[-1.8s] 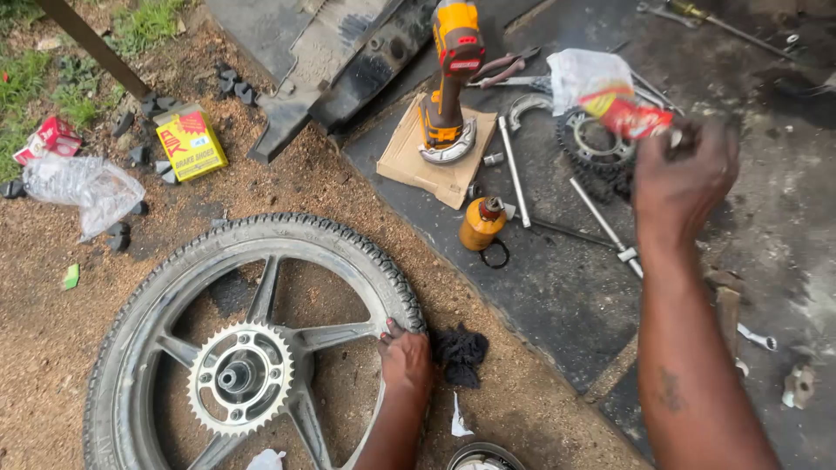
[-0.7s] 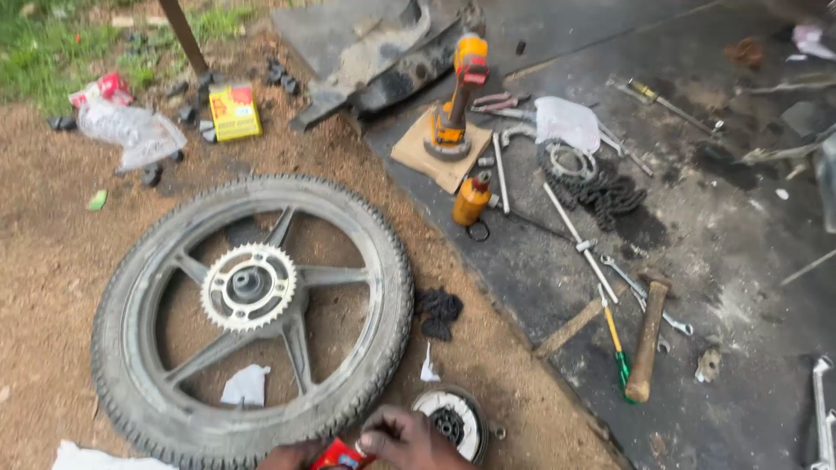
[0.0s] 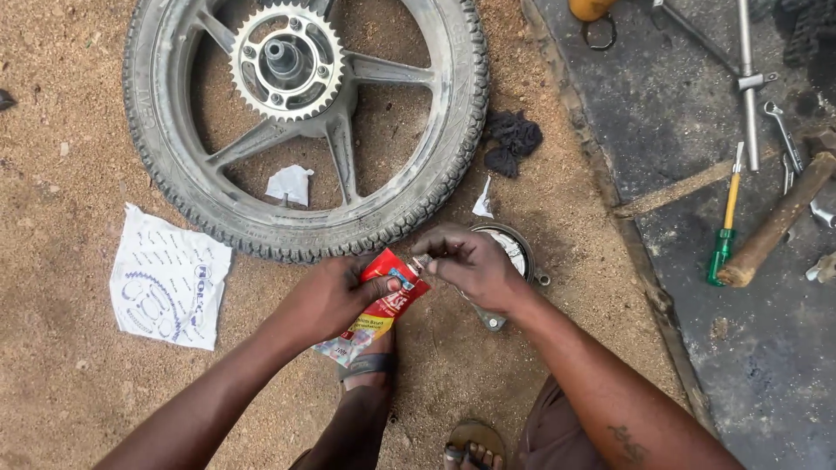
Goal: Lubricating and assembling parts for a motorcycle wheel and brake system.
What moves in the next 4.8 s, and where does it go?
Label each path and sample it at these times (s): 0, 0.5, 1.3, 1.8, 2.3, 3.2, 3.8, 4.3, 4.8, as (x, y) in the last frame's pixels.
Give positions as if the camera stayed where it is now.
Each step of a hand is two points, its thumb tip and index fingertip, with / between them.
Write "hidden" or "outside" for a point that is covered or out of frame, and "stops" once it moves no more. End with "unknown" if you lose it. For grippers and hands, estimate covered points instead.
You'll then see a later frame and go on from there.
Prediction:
red and yellow grease pouch: (374, 305) (374, 271) (400, 243) (397, 271) (414, 294) (412, 296) (401, 311) (391, 298) (398, 276)
left hand: (398, 286)/(382, 287) (372, 245)/(378, 245) (394, 268)/(393, 267) (403, 265)/(402, 261) (403, 265)/(401, 263) (408, 263)/(406, 262) (405, 271)/(398, 275) (394, 262)/(383, 265) (398, 243)/(381, 250)
right hand: (425, 266)/(421, 259) (431, 266)/(424, 251) (417, 267)/(409, 259) (413, 269)/(404, 256) (422, 262)/(412, 251) (427, 261)/(420, 256) (440, 263)/(433, 215) (465, 262)/(448, 227) (494, 322)/(474, 268)

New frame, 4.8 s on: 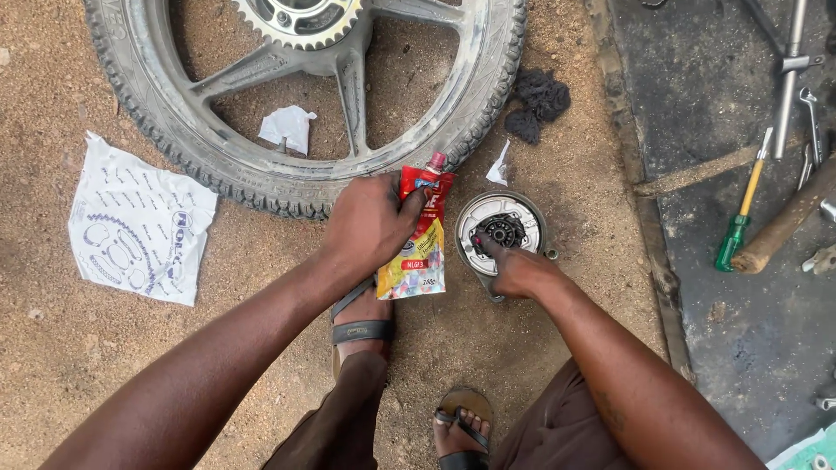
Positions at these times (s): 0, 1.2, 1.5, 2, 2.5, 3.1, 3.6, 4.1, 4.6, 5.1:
red and yellow grease pouch: (417, 232) (423, 234) (424, 234) (424, 234) (426, 235) (427, 239) (426, 242) (429, 244) (429, 244) (435, 277)
left hand: (421, 196)/(399, 202) (432, 198)/(411, 204) (434, 199)/(413, 204) (434, 200)/(416, 203) (437, 200)/(415, 205) (436, 204)/(413, 211) (437, 206)/(417, 211) (441, 209)/(423, 211) (444, 210)/(423, 212) (454, 236)/(435, 239)
right hand: (500, 288)/(484, 231) (476, 278)/(487, 227) (481, 279)/(491, 234) (511, 265)/(488, 230) (501, 262)/(496, 224) (547, 242)/(519, 212) (577, 245)/(533, 215) (574, 252)/(533, 215) (582, 257)/(544, 216) (494, 240)/(485, 199)

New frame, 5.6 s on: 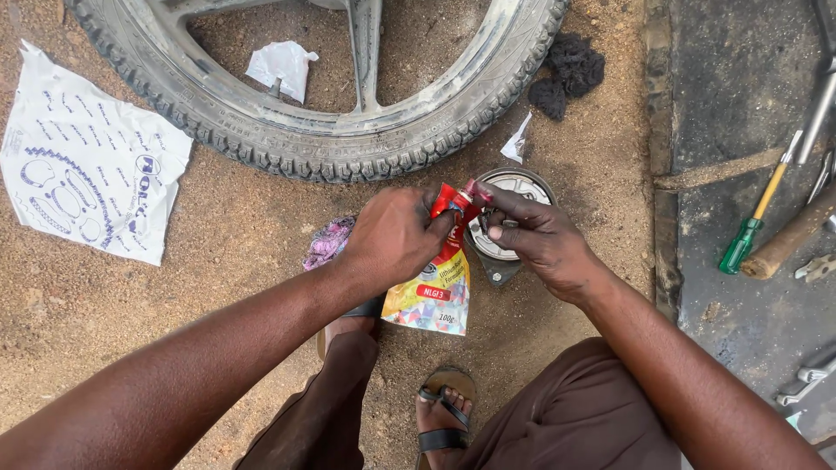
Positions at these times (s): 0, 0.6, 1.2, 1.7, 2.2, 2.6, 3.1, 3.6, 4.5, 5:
red and yellow grease pouch: (432, 264) (420, 266) (416, 263) (416, 263) (412, 258) (410, 255) (407, 255) (406, 251) (412, 248) (455, 201)
left hand: (449, 218)/(427, 225) (438, 220)/(419, 221) (434, 218)/(413, 224) (432, 218)/(411, 223) (430, 216)/(412, 221) (427, 210)/(408, 217) (423, 211)/(399, 222) (425, 210)/(403, 217) (439, 213)/(421, 212) (430, 206)/(431, 201)
right hand: (496, 231)/(486, 185) (560, 225)/(518, 199) (568, 222)/(539, 204) (565, 220)/(538, 211) (561, 217)/(531, 212) (571, 216)/(539, 211) (481, 270)/(491, 206) (485, 260)/(496, 213) (521, 175)/(539, 120) (479, 182)/(488, 131)

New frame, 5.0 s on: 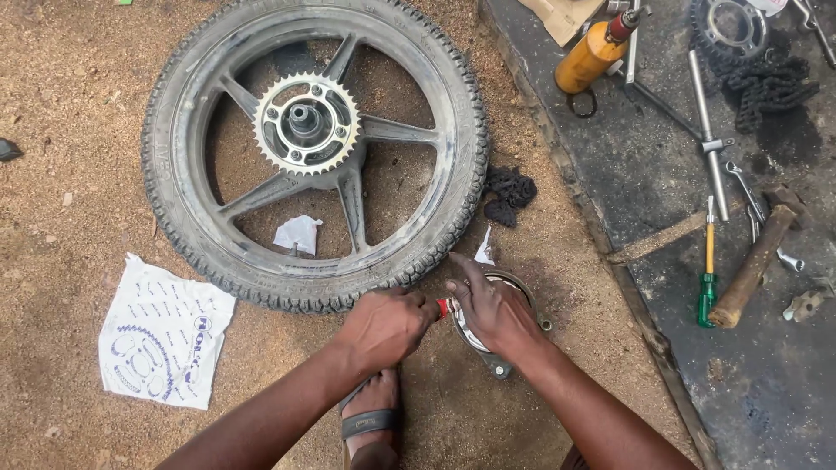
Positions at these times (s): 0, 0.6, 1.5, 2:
red and yellow grease pouch: (439, 309) (412, 328) outside outside
left hand: (418, 318)/(419, 314) (421, 313)/(426, 292) (416, 329)/(408, 306) (362, 330)/(359, 312)
right hand: (452, 292)/(452, 251) (454, 278)/(452, 244) outside (449, 301)/(454, 240)

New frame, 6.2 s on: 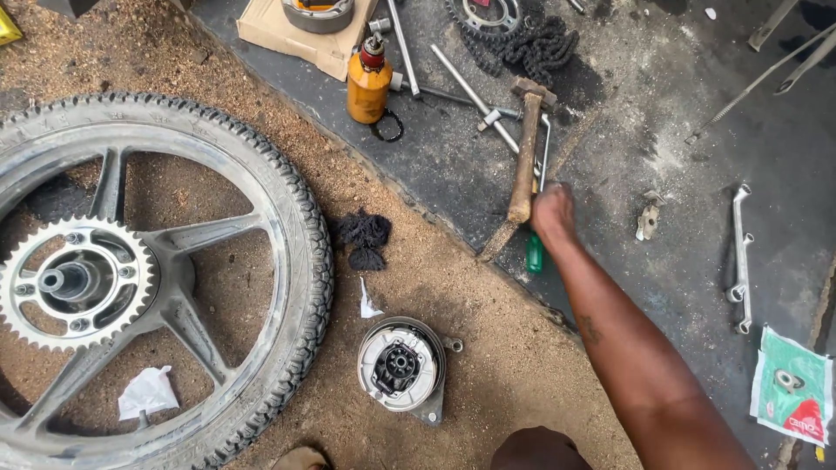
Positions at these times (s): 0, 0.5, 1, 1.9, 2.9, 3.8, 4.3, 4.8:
metal chain adjuster: (648, 219) (663, 214) (384, 315) outside outside outside outside outside
green and yellow screwdriver: (534, 235) (469, 204) stops
silver ring spanner: (545, 154) (541, 136) hidden hidden hidden hidden hidden hidden
right hand: (550, 192)/(542, 197) (644, 221)/(652, 206) (404, 334)/(392, 312) outside/(253, 431) outside (283, 464)/(264, 447) outside outside

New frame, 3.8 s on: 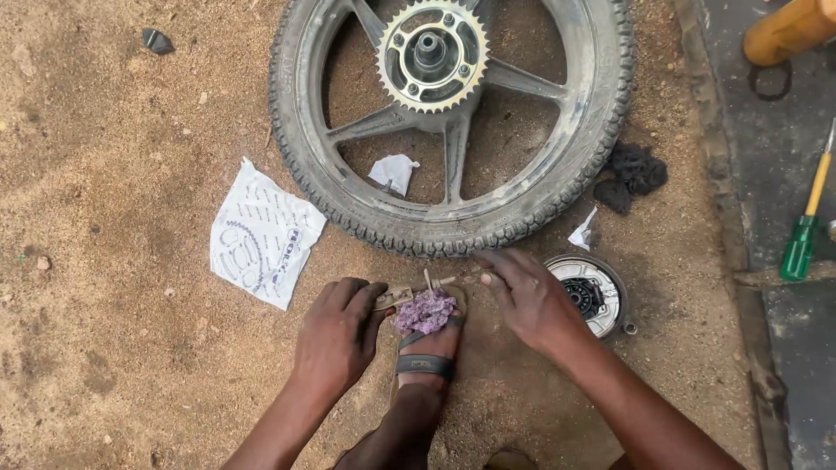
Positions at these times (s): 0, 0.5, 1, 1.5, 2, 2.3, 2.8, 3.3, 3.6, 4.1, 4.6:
metal chain adjuster: (405, 295) (422, 303) (384, 288) (387, 283) (418, 303) (394, 285) (414, 293) (405, 288) (413, 276) (332, 290) (277, 300)
purple rag: (425, 312) (425, 312) (412, 324) (475, 244) (465, 255) (468, 251) (503, 219) (485, 229) (395, 295) (335, 313) (292, 326)
orange oil bottle: (790, 31) (790, 31) (790, 31) (790, 31) (790, 31) (790, 31) (790, 31) (790, 31) (790, 31) (790, 31) (805, 14)
left hand: (383, 312)/(380, 288) (408, 316)/(394, 305) (380, 302)/(368, 290) (378, 293)/(361, 297) (395, 327)/(392, 300) (386, 300)/(369, 296) (399, 315)/(388, 295) (389, 296)/(383, 293) (388, 282)/(408, 282) unknown
right hand: (486, 290)/(475, 267) (466, 297)/(457, 294) (434, 333)/(414, 311) (473, 278)/(476, 239) (476, 244)/(475, 245) (489, 259)/(479, 247) (496, 237)/(492, 226) (493, 234)/(483, 226) (416, 312)/(416, 295) (714, 83)/(755, 78) (774, 19)/outside

